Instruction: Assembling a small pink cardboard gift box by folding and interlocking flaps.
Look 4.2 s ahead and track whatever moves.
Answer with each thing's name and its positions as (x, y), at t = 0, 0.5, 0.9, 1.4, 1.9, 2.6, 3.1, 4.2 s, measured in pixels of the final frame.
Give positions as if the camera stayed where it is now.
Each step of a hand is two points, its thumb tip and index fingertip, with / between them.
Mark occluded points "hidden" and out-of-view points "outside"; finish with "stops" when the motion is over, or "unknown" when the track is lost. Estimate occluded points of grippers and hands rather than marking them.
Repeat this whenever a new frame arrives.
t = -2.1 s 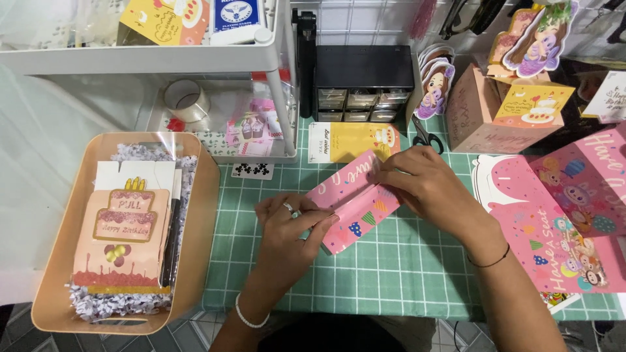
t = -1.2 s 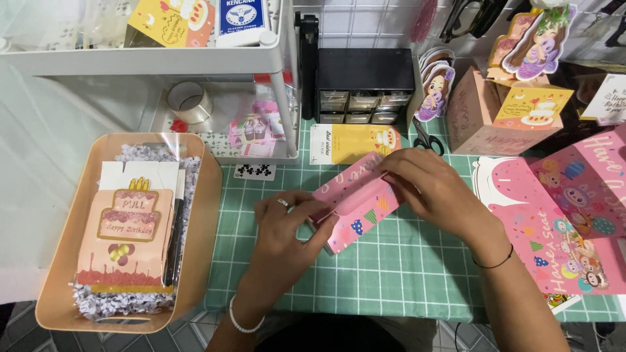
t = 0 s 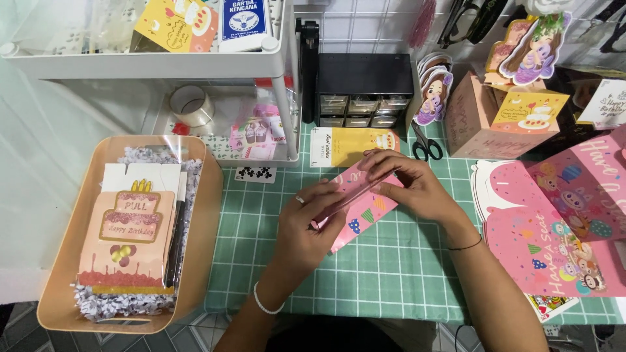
small pink cardboard gift box: (358, 206) (358, 208) (359, 203) (354, 190) (353, 188) (351, 187) (348, 186) (353, 183)
left hand: (345, 209)/(345, 194) (348, 205)/(348, 200) (345, 202)/(342, 195) (321, 183)/(319, 175) (321, 183)/(314, 171) (313, 182)/(310, 172) (351, 220)/(323, 161) (347, 220)/(333, 185)
right hand: (370, 191)/(368, 182) (371, 188)/(369, 184) (381, 169)/(378, 174) (382, 161)/(383, 172) (390, 157)/(389, 158) (390, 156)/(382, 155) (394, 153)/(383, 160) (402, 149)/(389, 147)

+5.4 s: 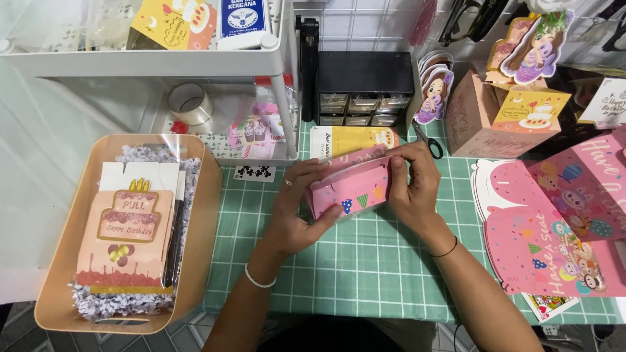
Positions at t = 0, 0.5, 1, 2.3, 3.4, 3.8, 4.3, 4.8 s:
left hand: (342, 210)/(326, 175) (318, 184)/(320, 182) (318, 183)/(318, 183) (309, 178)/(305, 169) (323, 183)/(323, 167) (324, 184)/(322, 168) (325, 182)/(321, 165) (327, 181)/(319, 160)
right hand: (399, 154)/(387, 154) (384, 164)/(376, 149) (380, 161)/(372, 163) (388, 157)/(379, 153) (399, 150)/(386, 165) (391, 153)/(386, 160) stops

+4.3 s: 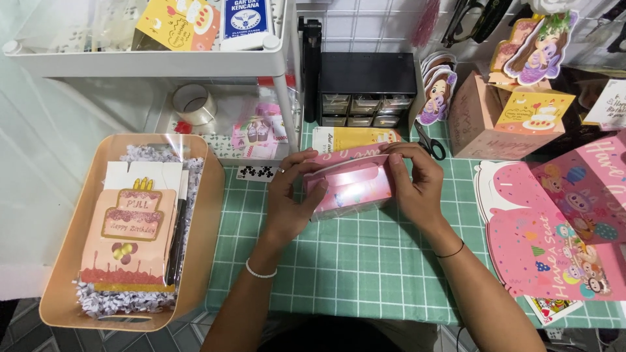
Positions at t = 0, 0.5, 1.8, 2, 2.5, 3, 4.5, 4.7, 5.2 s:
left hand: (327, 182)/(323, 165) (328, 181)/(320, 160) (309, 174)/(312, 169) (308, 173)/(311, 168) (307, 174)/(308, 166) (311, 178)/(306, 157) (345, 208)/(323, 161) (347, 210)/(325, 161) (340, 196)/(325, 162)
right hand: (394, 153)/(386, 160) (396, 153)/(387, 158) (396, 152)/(386, 162) (395, 152)/(386, 161) (396, 153)/(385, 157) (403, 154)/(397, 145) (400, 152)/(393, 152) stops

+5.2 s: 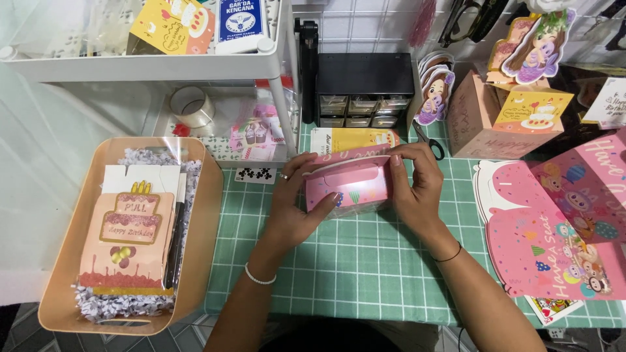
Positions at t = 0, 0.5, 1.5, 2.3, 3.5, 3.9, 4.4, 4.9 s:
left hand: (337, 198)/(323, 163) (336, 196)/(321, 164) (345, 215)/(324, 163) (341, 217)/(313, 160) (335, 221)/(306, 153) (337, 221)/(310, 159) (335, 213)/(311, 161) (312, 181)/(311, 176)
right hand: (400, 154)/(389, 154) (398, 154)/(388, 150) (410, 162)/(381, 144) (416, 160)/(382, 151) (426, 183)/(391, 143) (362, 205)/(386, 152) (349, 206)/(358, 161) (358, 172)/(350, 169)

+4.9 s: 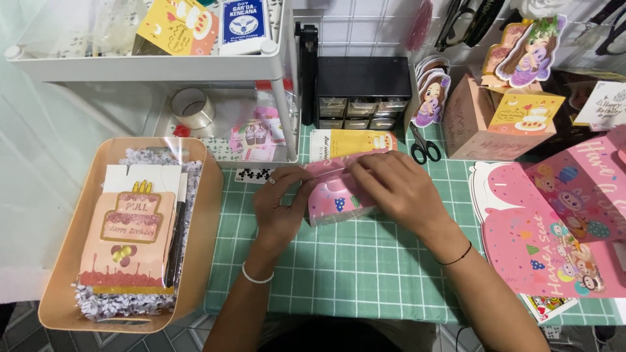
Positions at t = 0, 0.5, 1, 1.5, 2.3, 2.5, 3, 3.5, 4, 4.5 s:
small pink cardboard gift box: (350, 188) (349, 185) (355, 196) (362, 195) (365, 204) (366, 199) (352, 162) (366, 191) (368, 194) (399, 198)
left hand: (313, 180)/(312, 174) (333, 174)/(331, 163) (340, 160)/(341, 160) (334, 158)/(337, 155) (352, 160)/(356, 163) (342, 151)/(351, 138) (352, 208)/(264, 129) (365, 214)/(335, 154) (359, 224)/(324, 154) (390, 253)/(360, 184)
right hand: (358, 170)/(351, 167) (354, 174)/(346, 163) (367, 157)/(362, 158) (390, 147)/(387, 151) (351, 168)/(363, 198) (346, 157)/(368, 183) (412, 132)/(430, 175) (514, 125)/(453, 167) (488, 155)/(456, 173) (515, 154)/(487, 164)

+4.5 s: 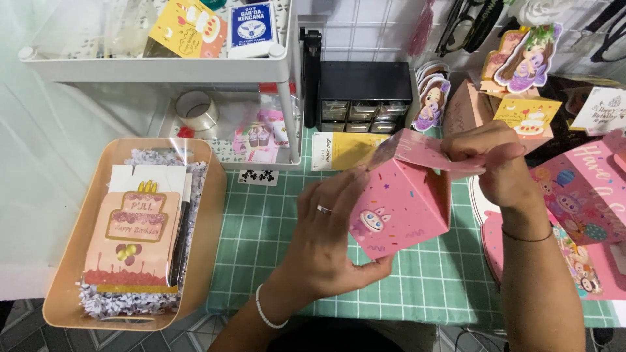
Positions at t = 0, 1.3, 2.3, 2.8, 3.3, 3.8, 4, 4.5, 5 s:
small pink cardboard gift box: (401, 198) (387, 183) (365, 192) (366, 190) (371, 193) stops
left hand: (392, 252)/(364, 184) (372, 235)/(342, 177) (361, 249)/(329, 204) (343, 213)/(352, 198) (364, 235)/(362, 231) (379, 261)/(377, 208) (377, 252)/(370, 190) (381, 244)/(346, 218) (373, 238)/(338, 212)
right hand: (513, 154)/(486, 165) (446, 167)/(430, 131) (399, 189)/(403, 182) (400, 208)/(396, 194) (398, 226)/(401, 200) (396, 236)/(405, 203) (398, 231)/(406, 203) (395, 220)/(407, 205) (393, 220)/(405, 205)

